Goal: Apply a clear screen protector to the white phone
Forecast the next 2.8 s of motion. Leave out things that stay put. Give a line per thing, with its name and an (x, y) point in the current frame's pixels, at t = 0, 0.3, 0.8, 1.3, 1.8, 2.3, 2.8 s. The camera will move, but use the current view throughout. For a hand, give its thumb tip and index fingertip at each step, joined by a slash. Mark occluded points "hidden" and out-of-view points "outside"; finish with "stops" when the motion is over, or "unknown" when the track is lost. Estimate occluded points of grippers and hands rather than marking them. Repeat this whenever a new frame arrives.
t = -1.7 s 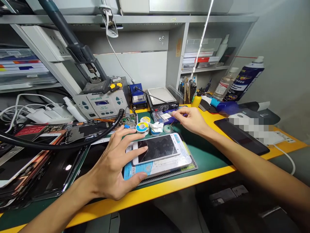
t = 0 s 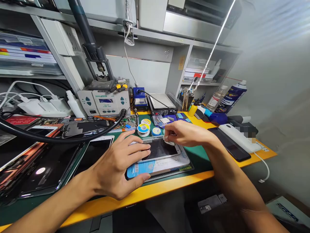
crumpled white wipe: (168, 140) (162, 140) (171, 137) (168, 139) (161, 152) (160, 155) (154, 156)
left hand: (145, 173)/(153, 155) (147, 175)/(154, 155) (146, 174)/(153, 155) (147, 173)/(153, 156) (144, 172)/(150, 157) (135, 168)/(144, 162) (134, 167)/(142, 163)
right hand: (170, 139)/(170, 141) (161, 139)/(163, 141) (170, 138)/(173, 137) (169, 141)/(171, 141) (162, 152)/(162, 154) (161, 154)/(162, 156) (155, 156)/(157, 158)

